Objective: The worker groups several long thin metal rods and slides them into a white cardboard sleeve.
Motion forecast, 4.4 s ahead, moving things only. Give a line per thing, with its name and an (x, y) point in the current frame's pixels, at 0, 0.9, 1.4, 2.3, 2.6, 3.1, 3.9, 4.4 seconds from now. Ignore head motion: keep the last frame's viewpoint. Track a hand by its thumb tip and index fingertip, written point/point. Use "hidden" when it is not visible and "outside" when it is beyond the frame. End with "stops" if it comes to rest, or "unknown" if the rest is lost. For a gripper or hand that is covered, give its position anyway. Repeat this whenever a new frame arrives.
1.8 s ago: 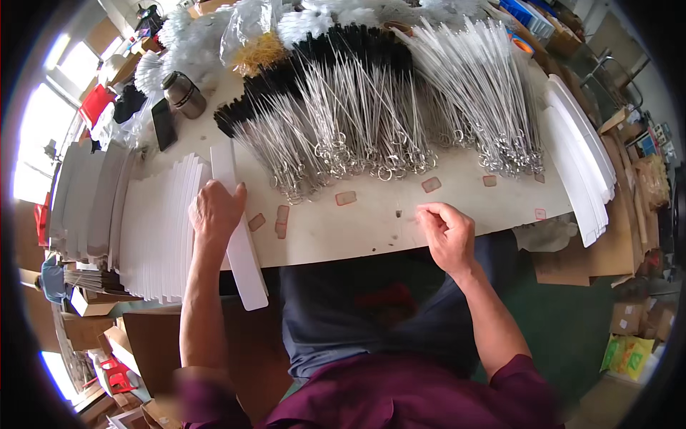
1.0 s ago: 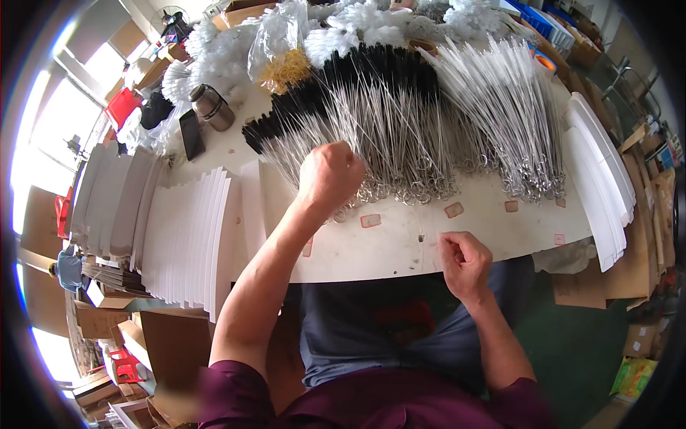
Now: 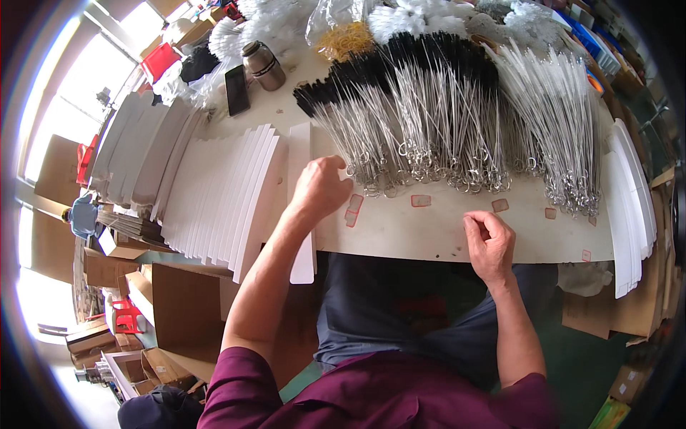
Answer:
bunch of black-tipped metal brush rods: (334, 134) (329, 133) (329, 127) (330, 122) (414, 156) (486, 206) (496, 227) (489, 221)
left hand: (343, 178)/(340, 167) (348, 155)/(344, 165) (345, 139)/(347, 147) (333, 184)/(339, 205) (385, 234)/(382, 252) (410, 252)/(428, 253) (425, 271)/(430, 257) (407, 269)/(417, 266)
right hand: (469, 220)/(469, 217) (469, 220)/(470, 218) (455, 218)/(456, 215) (364, 175)/(364, 148) (419, 169)/(385, 169) (486, 197)/(462, 203) (494, 211)/(477, 220) (477, 216)/(458, 228)

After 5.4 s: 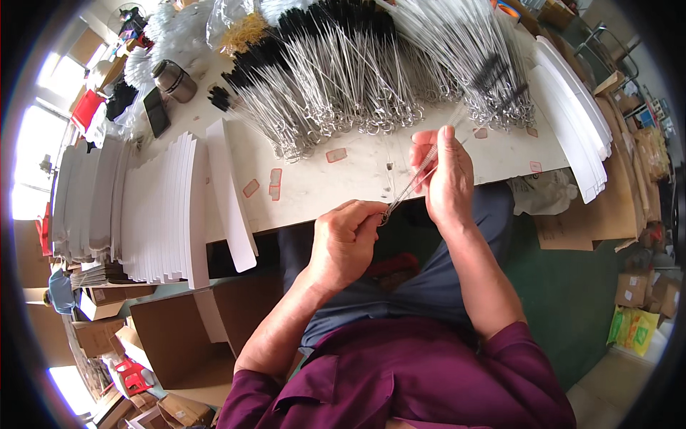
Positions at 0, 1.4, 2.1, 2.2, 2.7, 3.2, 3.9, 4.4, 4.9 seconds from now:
bunch of black-tipped metal brush rods: (437, 150) (519, 143) (521, 135) (522, 129) (493, 81) (490, 82) (421, 141) (385, 178) (375, 199)
bunch of white-tipped metal brush rods: hidden hidden (461, 31) (460, 31) (470, 8) outside (413, 141) (383, 182) (375, 203)
left hand: (376, 217)/(383, 208) (478, 95)/(465, 103) (467, 56)/(465, 60) (467, 57)/(464, 61) outside/(462, 4) outside (347, 25)/(356, 35) (311, 107)/(311, 110) (322, 186)/(329, 175)
right hand: (453, 127)/(418, 140) (520, 133)/(506, 135) (521, 124)/(509, 130) (522, 119)/(508, 126) (494, 60)/(483, 67) (490, 63)/(479, 68) (424, 131)/(410, 156) (395, 184)/(377, 202) (378, 203)/(367, 221)

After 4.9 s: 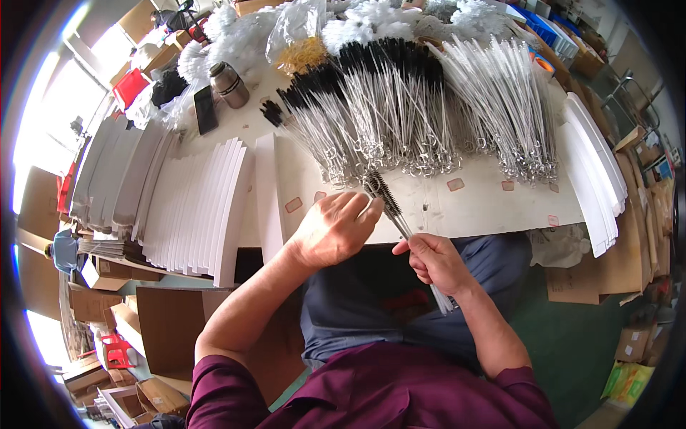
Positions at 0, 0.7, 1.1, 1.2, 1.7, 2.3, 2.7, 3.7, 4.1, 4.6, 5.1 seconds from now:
white cardboard sleeve: (268, 202) (266, 196) (263, 199) (262, 196) (259, 195) (286, 207) (315, 228) (337, 294) stops
bunch of black-tipped metal brush rods: (407, 234) (397, 248) (375, 282) (373, 282) (363, 272) hidden hidden (390, 268) (394, 271) stops
bunch of white-tipped metal brush rods: (408, 238) (399, 252) (379, 285) (378, 285) (372, 278) hidden hidden (400, 273) (405, 268) (402, 274) (402, 278)
left hand: (365, 215)/(373, 207) (265, 201)/(269, 207) (261, 188)/(274, 177) (268, 189)/(275, 175) (266, 188)/(280, 181) (302, 210)/(324, 209) (355, 295)/(351, 273) (368, 290)/(359, 273) (365, 289)/(356, 274) (367, 293)/(359, 274) (366, 297)/(361, 274)
right hand: (411, 238)/(396, 253) (403, 254)/(396, 272) (385, 285)/(384, 309) (383, 286)/(382, 310) (381, 282)/(385, 302) (345, 265)/(352, 260) (382, 276)/(387, 260) (404, 240)/(413, 247) (415, 243)/(406, 251) (408, 247)/(403, 239) (404, 256)/(400, 258)

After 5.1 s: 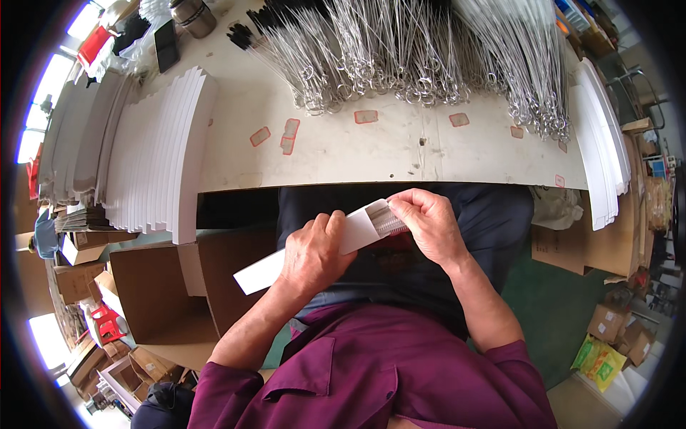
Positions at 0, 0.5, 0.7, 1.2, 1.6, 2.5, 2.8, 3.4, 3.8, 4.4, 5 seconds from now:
white cardboard sleeve: (315, 247) (312, 251) (318, 255) (323, 250) (327, 256) (337, 254) (338, 255) (321, 268) (315, 270) (319, 268) (320, 266)
bunch of white-tipped metal brush rods: (390, 225) (387, 229) (381, 229) (376, 222) hidden hidden hidden hidden hidden hidden hidden
left hand: (347, 245)/(341, 219) (343, 250)/(337, 222) (351, 251)/(340, 226) (361, 252)/(341, 224) (370, 255)/(349, 221) (372, 250)/(356, 220) (371, 249)/(356, 224) (366, 249)/(346, 217) (368, 248)/(348, 216) (365, 258)/(348, 229) (361, 252)/(343, 226)
right hand: (394, 199)/(387, 202) (396, 206)/(392, 210) (383, 211)/(383, 205) (372, 241)/(379, 205) (378, 240)/(366, 230) (376, 240)/(375, 220) (373, 238)/(372, 232) (364, 243)/(363, 237) (357, 238)/(363, 234) (367, 226)/(372, 232) (359, 243)/(360, 221)

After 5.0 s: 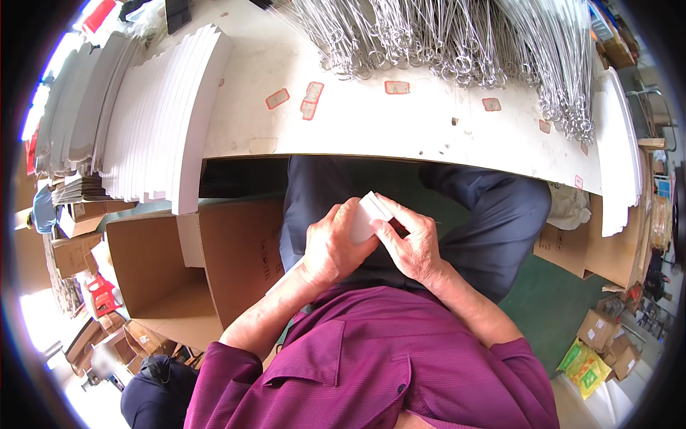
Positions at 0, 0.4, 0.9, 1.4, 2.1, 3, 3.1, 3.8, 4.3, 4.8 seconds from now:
white cardboard sleeve: (332, 242) (327, 241) (336, 243) (208, 127) (212, 104) stops
flat white cardboard sleeve: (610, 164) (610, 164) (610, 164) (610, 164) (610, 164) (610, 164) (610, 164) (605, 155) (607, 155) (635, 165)
left hand: (375, 230)/(359, 201) (371, 227)/(357, 199) (351, 240)/(344, 217) (221, 107)/(212, 107) (213, 192)/(176, 171) (203, 165)/(175, 149) (232, 163)/(209, 140) (303, 115)/(299, 99) (317, 115)/(313, 98) (316, 117)/(312, 97)
right hand: (376, 220)/(378, 197) (370, 224)/(372, 195) (388, 194)/(386, 169) (423, 130)/(422, 125) (426, 132)/(423, 128) (493, 151)/(495, 149) (546, 158)/(550, 155) (596, 209)/(614, 200) (603, 214)/(619, 206) (609, 199)/(624, 202)

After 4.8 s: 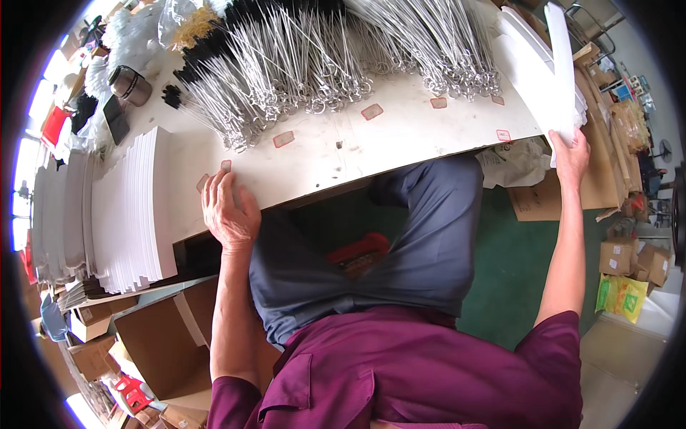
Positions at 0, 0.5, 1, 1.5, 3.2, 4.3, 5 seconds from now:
flat white cardboard sleeve: (563, 84) (358, 86) (322, 156) (325, 157) (256, 198) (277, 186) (285, 176)
left hand: (238, 188)/(229, 174) (239, 188)/(231, 175) (243, 187)/(232, 175) (255, 214)/(245, 200) (311, 197)/(299, 154) (327, 188)/(317, 151) (308, 190)/(290, 150)
right hand: (551, 132)/(570, 125) (450, 153)/(461, 104) (404, 174)/(394, 134) (413, 177)/(400, 135) (348, 171)/(346, 162) (344, 179)/(332, 140) (344, 172)/(332, 135)

